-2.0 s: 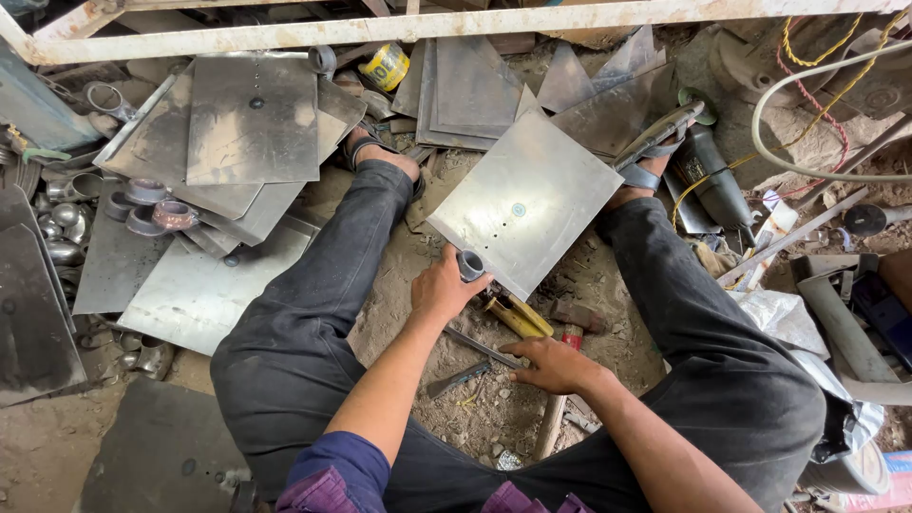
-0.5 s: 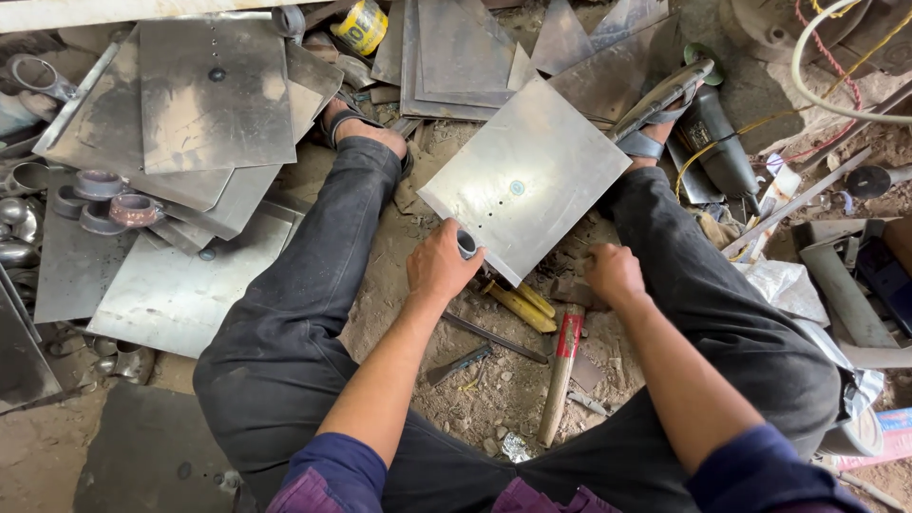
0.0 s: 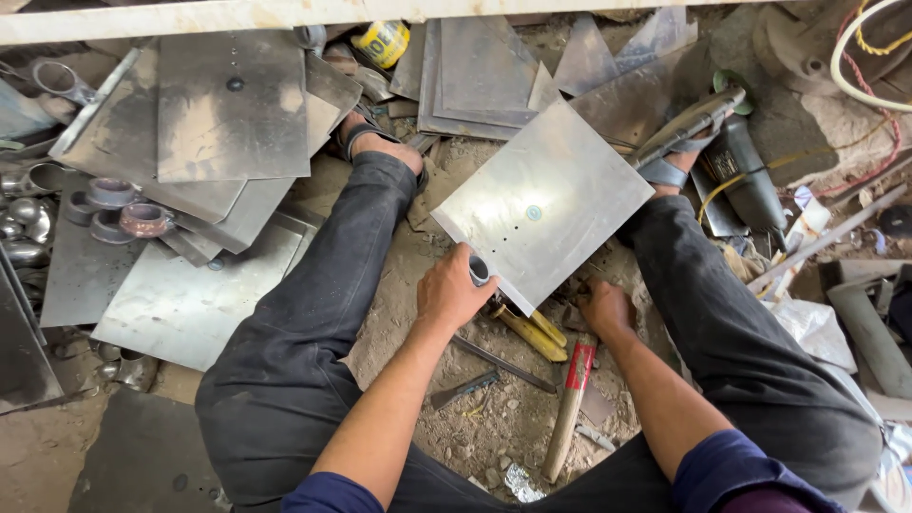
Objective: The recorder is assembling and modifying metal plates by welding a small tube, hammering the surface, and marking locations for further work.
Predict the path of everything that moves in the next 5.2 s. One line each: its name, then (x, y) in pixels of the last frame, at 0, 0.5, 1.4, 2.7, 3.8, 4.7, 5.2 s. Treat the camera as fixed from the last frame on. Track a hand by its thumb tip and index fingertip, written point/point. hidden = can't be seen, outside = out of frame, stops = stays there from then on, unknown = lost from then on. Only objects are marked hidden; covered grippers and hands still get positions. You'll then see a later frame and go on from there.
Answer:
steel plate with tube socket: (540, 208) (537, 206) (538, 205) (538, 206) (533, 215) (537, 235) (549, 213)
left hand: (494, 279)/(472, 259) (491, 282)/(472, 263) (491, 281)/(472, 262) (492, 280)/(472, 262) (488, 287)/(470, 269) (480, 282)/(469, 270) (446, 272)/(453, 280)
right hand: (578, 300)/(587, 282) (568, 295)/(582, 292) (571, 295)/(583, 296) (577, 301)/(584, 292) (563, 304)/(576, 297) (573, 297)/(587, 283) (567, 277)/(569, 269)

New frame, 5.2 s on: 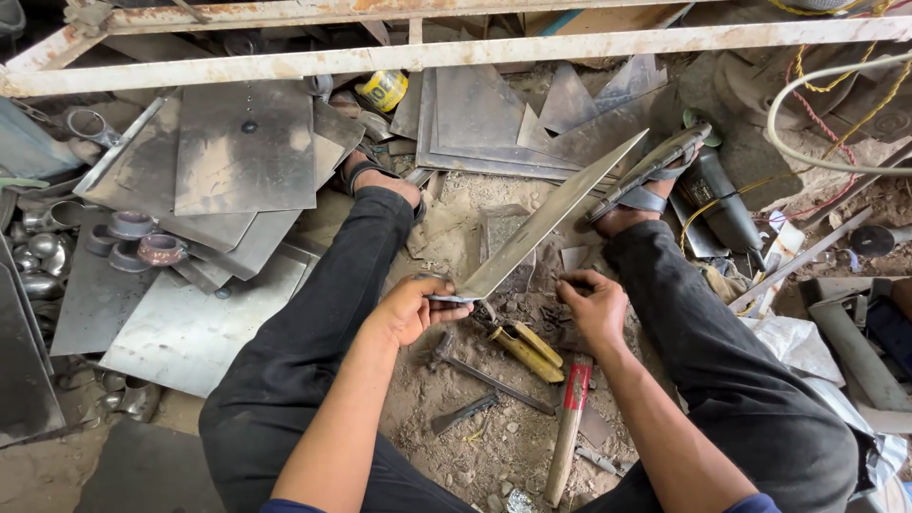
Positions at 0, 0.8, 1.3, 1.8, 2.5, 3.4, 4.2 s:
steel plate with tube socket: (539, 224) (544, 220) (548, 230) (557, 238) (535, 234) (528, 204) (529, 208)
left hand: (445, 282)/(452, 289) (446, 279)/(455, 286) (452, 285)/(457, 290) (465, 295)/(466, 295) (490, 308)/(474, 293) (483, 278)/(474, 271) (481, 274)/(471, 266)
right hand: (559, 285)/(562, 278) (515, 269)/(511, 266) (525, 267)/(527, 269) (600, 243)/(550, 246) (561, 285)/(533, 273) (546, 262)/(524, 252) (544, 264)/(525, 253)

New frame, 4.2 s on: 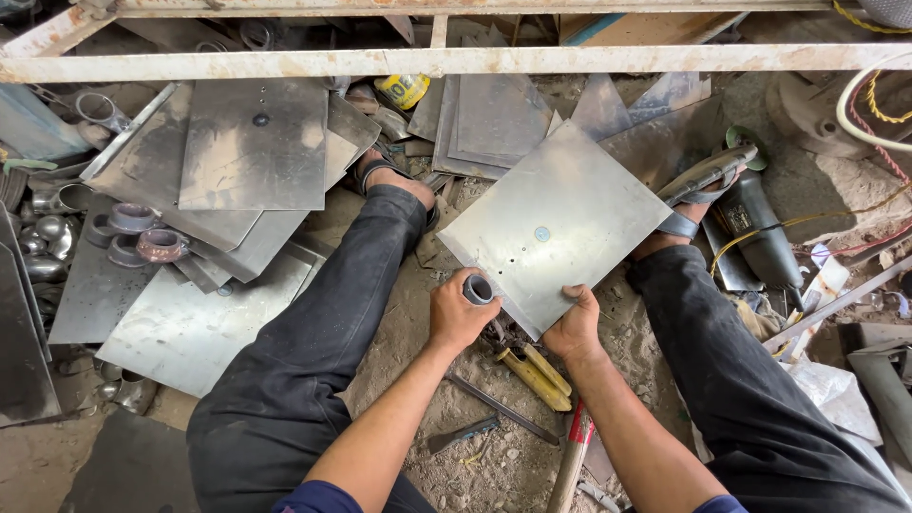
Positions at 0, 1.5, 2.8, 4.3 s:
small metal-handled hammer: (496, 405) (482, 399) (550, 289) (562, 286)
right hand: (563, 290)/(543, 275) (530, 417)/(515, 409) (570, 328)/(578, 317) (574, 330)/(580, 316)

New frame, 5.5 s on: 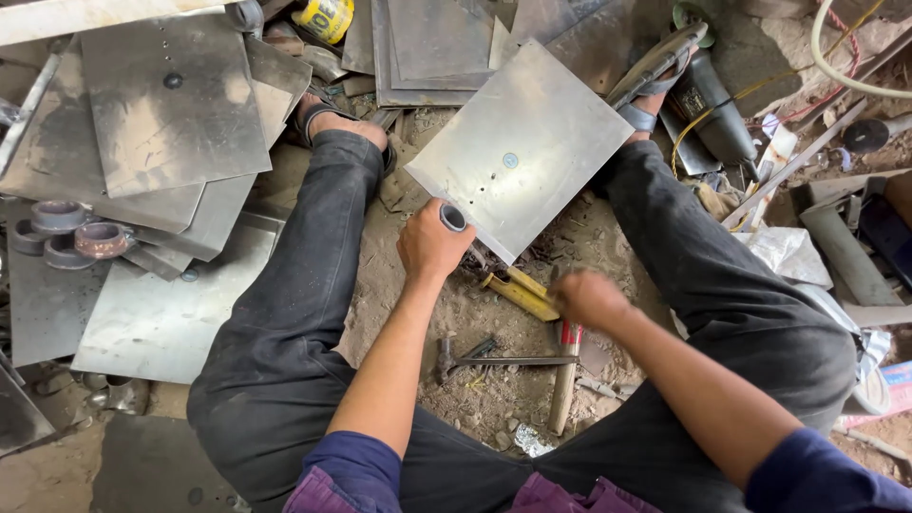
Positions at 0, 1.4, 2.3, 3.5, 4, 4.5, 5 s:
right hand: (555, 302)/(549, 299) (574, 250)/(572, 243) (572, 245)/(576, 240) (495, 173)/(495, 170) (494, 178)/(496, 174) (520, 191)/(515, 192) (518, 201)/(509, 189)

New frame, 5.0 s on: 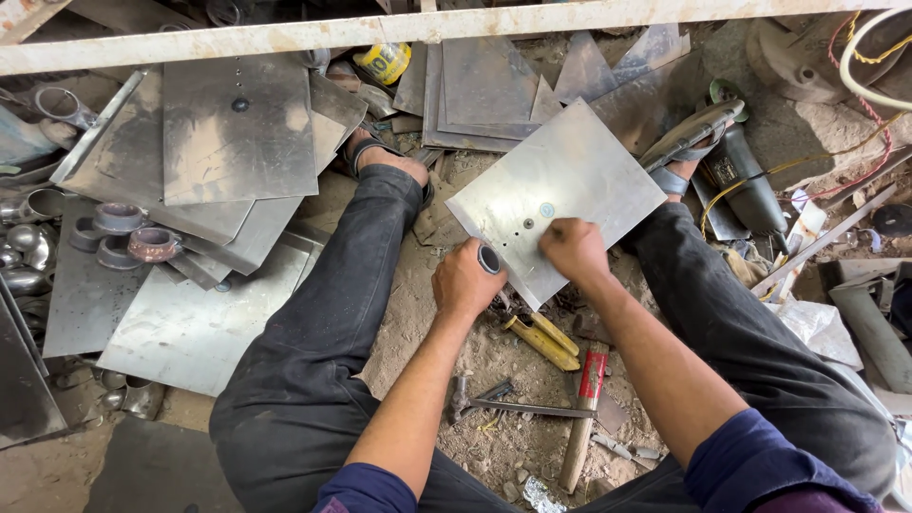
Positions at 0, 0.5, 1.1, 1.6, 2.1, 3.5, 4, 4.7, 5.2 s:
yellow and black welding electrode holder: hidden hidden hidden hidden hidden hidden hidden (695, 283) (608, 265)
right hand: (551, 242)/(542, 229) (679, 321)/(664, 314) (864, 398)/(856, 390) (880, 402)/(873, 394) (682, 116)/(678, 91) outside unknown

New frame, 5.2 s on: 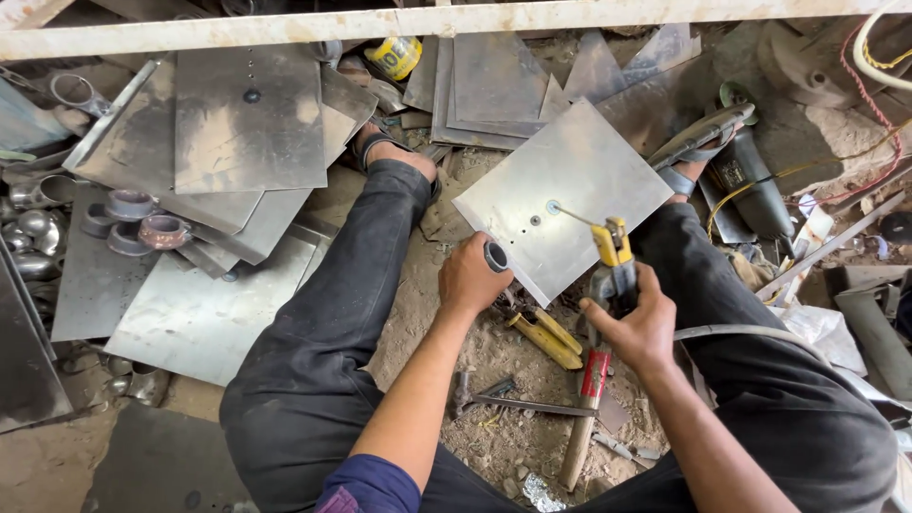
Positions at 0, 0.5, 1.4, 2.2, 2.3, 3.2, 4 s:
yellow and black welding electrode holder: (618, 266) (599, 270) stops
right hand: (587, 301)/(623, 270) (576, 303)/(606, 281) stops

